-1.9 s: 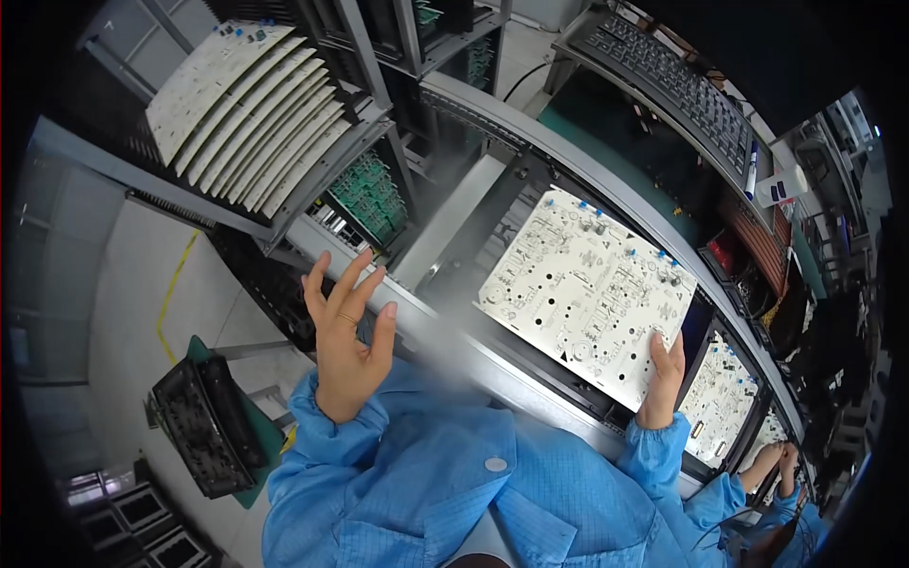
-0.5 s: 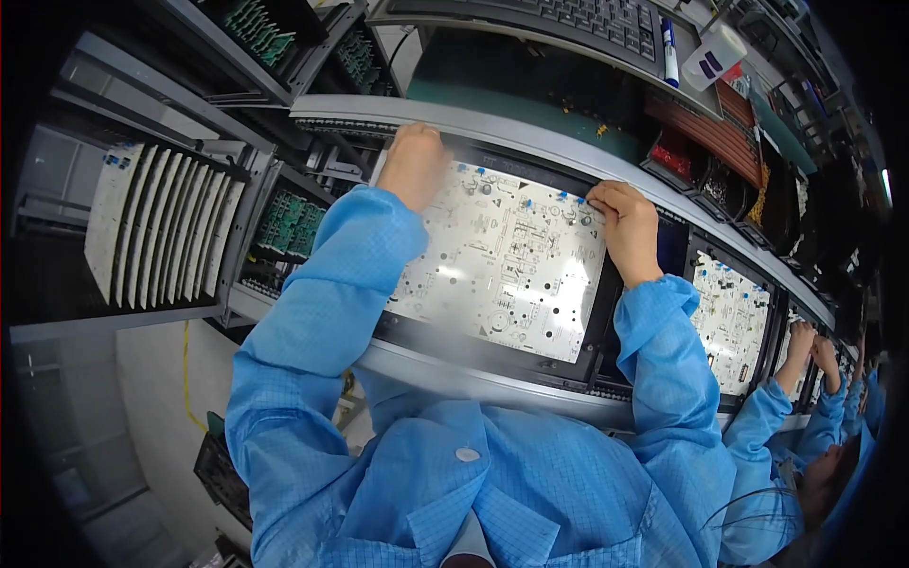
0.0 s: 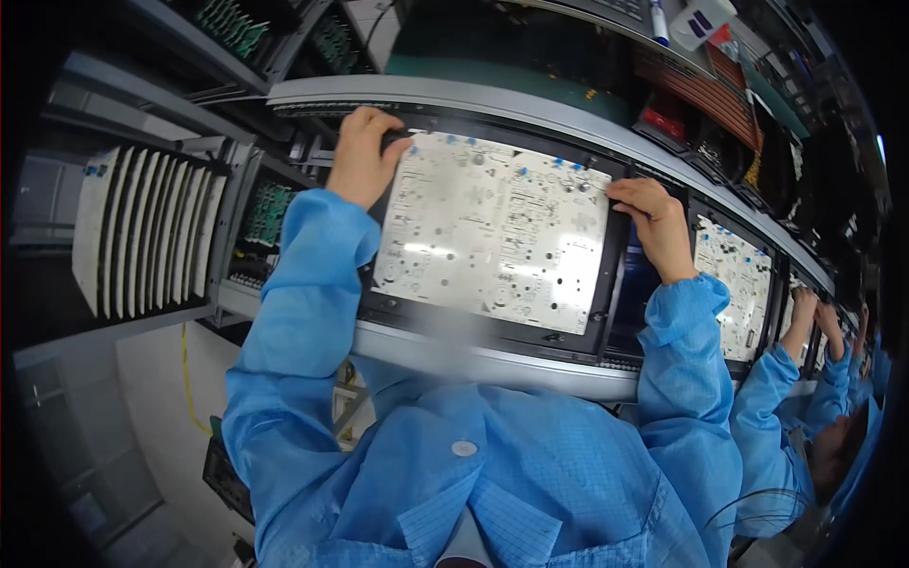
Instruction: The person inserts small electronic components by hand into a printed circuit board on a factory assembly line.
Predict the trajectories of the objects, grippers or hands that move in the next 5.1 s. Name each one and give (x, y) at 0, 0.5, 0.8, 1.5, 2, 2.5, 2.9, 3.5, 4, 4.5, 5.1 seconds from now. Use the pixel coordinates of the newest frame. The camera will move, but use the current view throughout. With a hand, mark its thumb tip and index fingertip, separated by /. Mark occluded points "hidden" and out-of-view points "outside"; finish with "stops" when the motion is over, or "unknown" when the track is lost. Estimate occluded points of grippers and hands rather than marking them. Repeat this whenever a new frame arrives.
small black and copper transformer: hidden hidden hidden hidden hidden hidden hidden hidden (647, 303) (614, 305) (563, 297)
small black and copper transformer: hidden hidden hidden hidden hidden hidden hidden hidden hidden (430, 279) (488, 284)
left hand: (404, 142)/(397, 128) (383, 149)/(395, 128) (376, 273)/(370, 249) (382, 270)/(383, 260) (378, 301)/(388, 293) (482, 66)/(489, 53) (514, 39)/(508, 31) (515, 28)/(519, 11) (518, 144)/(522, 131) (429, 288)/(440, 258) (475, 299)/(496, 271)
right hand: (623, 207)/(614, 192) (624, 202)/(623, 192) (602, 322)/(616, 310) (557, 340)/(558, 322) (600, 228)/(602, 204) (567, 36)/(565, 18) (550, 55)/(551, 49) (667, 287)/(673, 274) (639, 318)/(646, 289) (613, 324)/(614, 305) (640, 319)/(641, 292)

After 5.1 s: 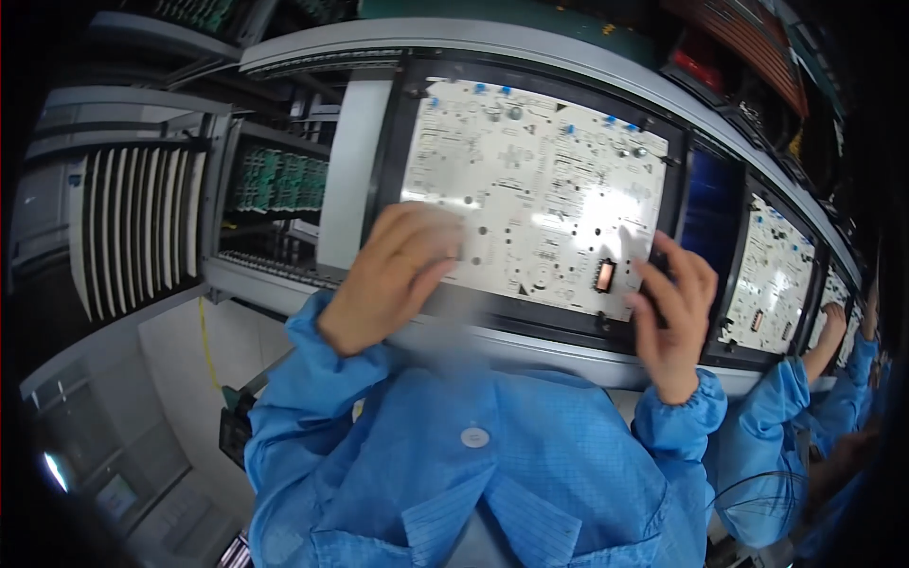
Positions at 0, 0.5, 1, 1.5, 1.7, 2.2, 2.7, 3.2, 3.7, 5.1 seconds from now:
small black and copper transformer: (456, 248) (474, 248) (475, 245) (475, 245) hidden hidden hidden hidden hidden hidden
small black chip: hidden hidden hidden hidden hidden hidden hidden hidden (524, 191) (547, 130)
bunch of small wire-leaded components: hidden hidden hidden hidden hidden hidden hidden (714, 130) (578, 236) (653, 246)
left hand: (442, 266)/(461, 235) (463, 271)/(480, 247) (440, 284)/(474, 252) (402, 293)/(430, 262) (485, 293)/(522, 269) (761, 52)/(763, 51) (751, 48)/(755, 42) (744, 116)/(750, 104) (508, 200)/(518, 184) (534, 136)/(541, 129)
right hand: (640, 294)/(642, 264) (650, 279)/(644, 258) (675, 273)/(681, 250) (736, 113)/(738, 103) (725, 100)/(726, 95) (711, 72)/(717, 85) (724, 85)/(719, 84) (717, 130)/(707, 121) (593, 245)/(588, 237) (657, 252)/(658, 241)

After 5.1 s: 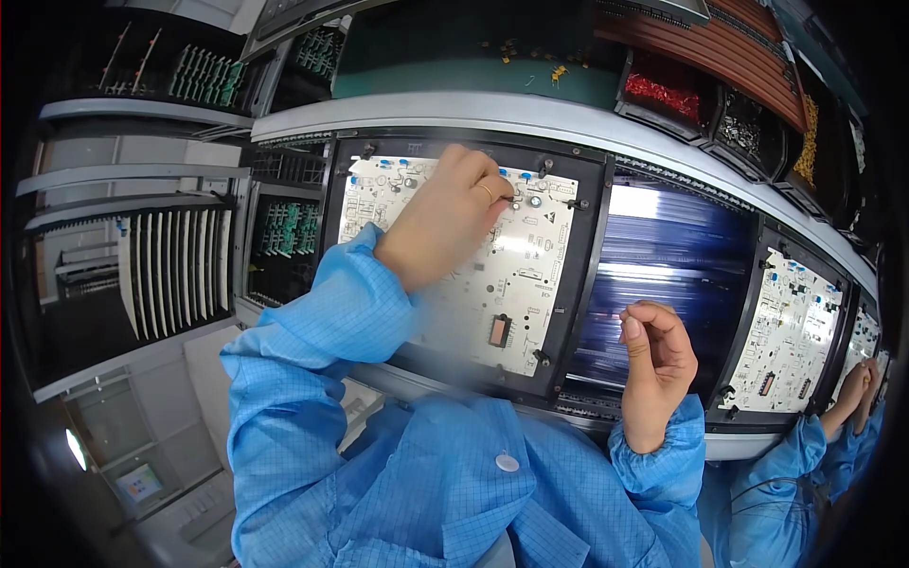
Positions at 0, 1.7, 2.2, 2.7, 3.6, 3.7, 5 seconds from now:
small black chip: (508, 200) (524, 201) (525, 203) (528, 203) stops
bunch of small wire-leaded components: (623, 317) (624, 316) (622, 314) (624, 303) (577, 247) (579, 245) (592, 264)
left hand: (499, 206)/(506, 197) (515, 210)/(517, 195) (517, 212)/(517, 198) (516, 216)/(522, 202) (453, 279)/(455, 261) (439, 277)/(440, 258) (347, 275)/(346, 267)
right hand: (628, 323)/(629, 311) (628, 321)/(628, 308) (626, 320)/(626, 308) (632, 308)/(633, 286) (588, 257)/(588, 243) (590, 256)/(590, 242) (608, 268)/(604, 247)

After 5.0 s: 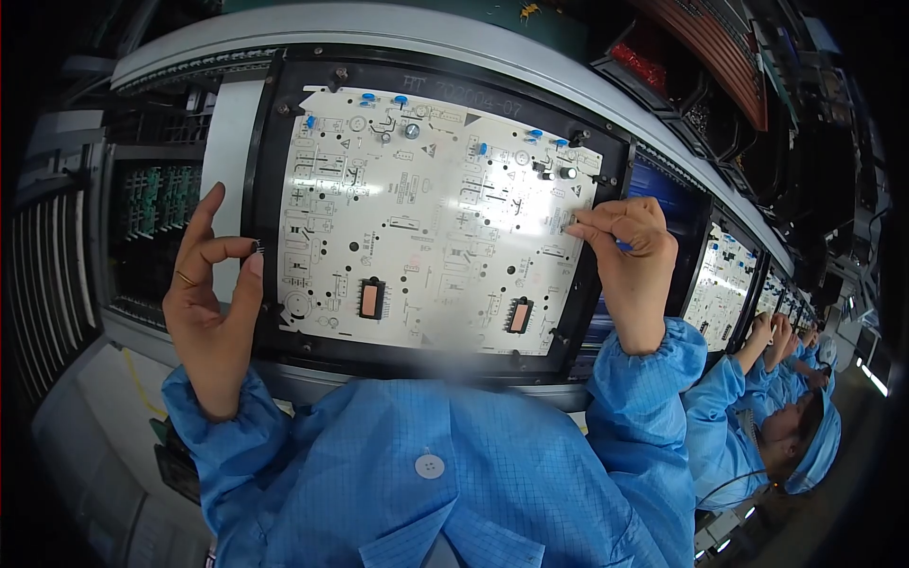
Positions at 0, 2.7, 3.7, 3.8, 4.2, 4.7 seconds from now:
small black chip: (257, 248) (398, 127) (416, 132) (411, 130) (390, 124) (390, 124)
bunch of small wire-leaded components: (565, 227) hidden hidden hidden (523, 221) (470, 189)
left hand: (251, 262)/(250, 250) (384, 143)/(390, 133) (401, 140)/(399, 133) (400, 154)/(406, 139) (256, 133)/(281, 88) (248, 140)/(274, 98)
right hand: (582, 231)/(583, 210) (608, 278)/(606, 275) (636, 275)/(640, 258) (638, 277)/(642, 262) (535, 233)/(538, 215) (480, 204)/(486, 188)

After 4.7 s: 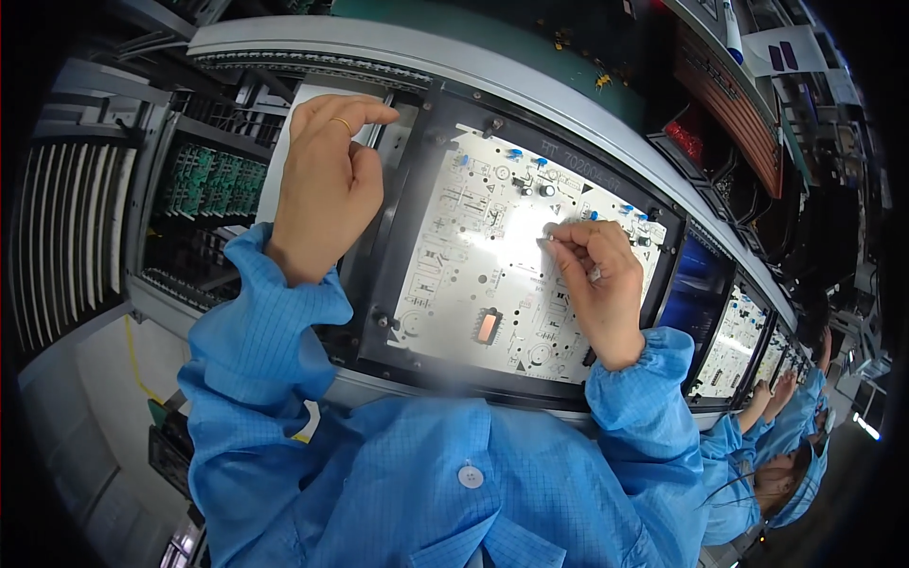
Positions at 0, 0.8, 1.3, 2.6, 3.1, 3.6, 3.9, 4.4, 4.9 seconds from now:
white printed circuit board: (525, 258) (534, 262) (499, 249) (540, 273) stops
black board carrier frame: (525, 261) (531, 262) (499, 249) (540, 276) stops
bunch of tiny red components: hidden hidden hidden (698, 140) (592, 348) (594, 361) (592, 358) (593, 355) (583, 351)
left hand: (352, 149)/(387, 115) (407, 202)/(407, 147) (362, 170)/(366, 133) (293, 212)/(319, 164) (578, 329)/(601, 332) (590, 370)/(591, 362) (584, 363)/(585, 356) (583, 362)/(586, 357) (579, 356)/(582, 352)
right hand: (552, 251)/(560, 237) (689, 187)/(689, 173) (702, 159)/(700, 145) (707, 147)/(705, 137) (602, 353)/(612, 325) (596, 363)/(605, 344) (593, 361)/(599, 338) (603, 353)/(590, 348) (608, 344)/(606, 338)

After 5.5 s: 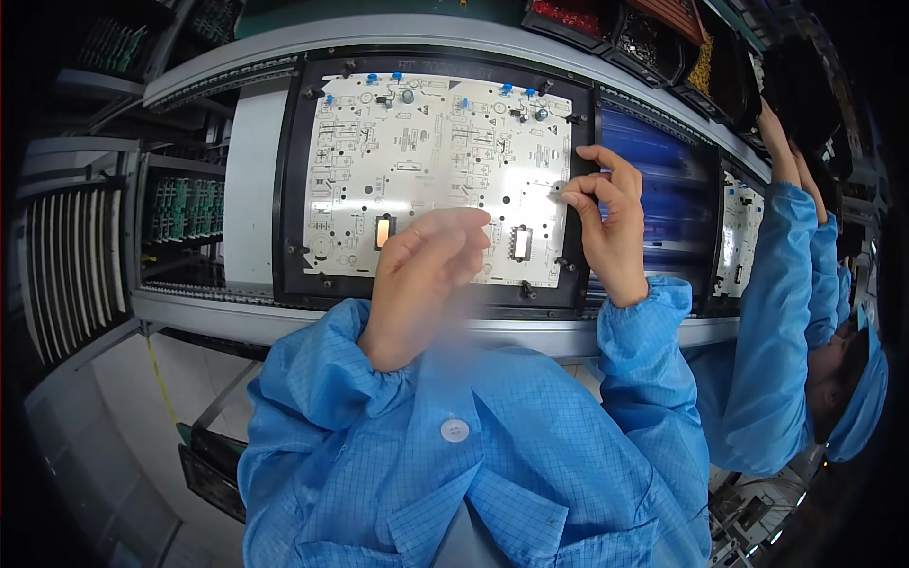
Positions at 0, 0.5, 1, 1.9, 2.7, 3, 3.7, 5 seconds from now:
bunch of tiny red components: hidden hidden (452, 255) (461, 247) (467, 235) (466, 246) (464, 274) hidden
left hand: (454, 233)/(481, 217) (445, 229)/(478, 217) (417, 207)/(488, 205) (445, 222)/(502, 227) (453, 219)/(490, 229) (382, 202)/(420, 193) (460, 272)/(465, 281) (423, 252)/(429, 226)
right hand: (570, 196)/(569, 193) (567, 197)/(567, 194) (479, 266)/(463, 254) (482, 269)/(480, 254) (497, 222)/(480, 216) (498, 275)/(492, 258) (471, 274)/(467, 268) (471, 183)/(472, 176)

